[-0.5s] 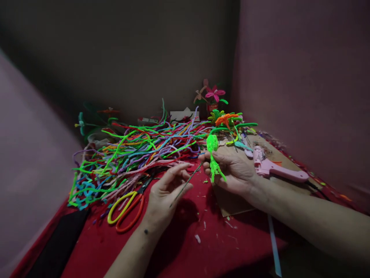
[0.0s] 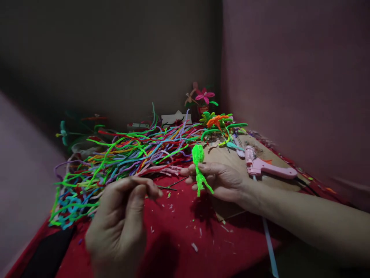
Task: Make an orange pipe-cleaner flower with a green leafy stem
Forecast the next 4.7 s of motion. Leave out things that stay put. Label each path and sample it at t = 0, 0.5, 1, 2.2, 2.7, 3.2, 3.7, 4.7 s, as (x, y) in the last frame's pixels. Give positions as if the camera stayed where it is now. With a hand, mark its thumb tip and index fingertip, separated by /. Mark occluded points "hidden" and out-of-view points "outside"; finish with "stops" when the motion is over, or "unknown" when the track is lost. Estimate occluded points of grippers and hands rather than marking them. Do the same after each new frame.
thin dark stem wire: (185, 187) (189, 183) (190, 189) (191, 193) (191, 194) (189, 192) (191, 194) (197, 200)
right hand: (198, 168)/(189, 170) (200, 164)/(192, 166) (199, 160)/(192, 160) (197, 165)/(190, 165) (198, 167)/(189, 167) (198, 165)/(189, 165) (197, 169)/(189, 169) (202, 167)/(191, 165)

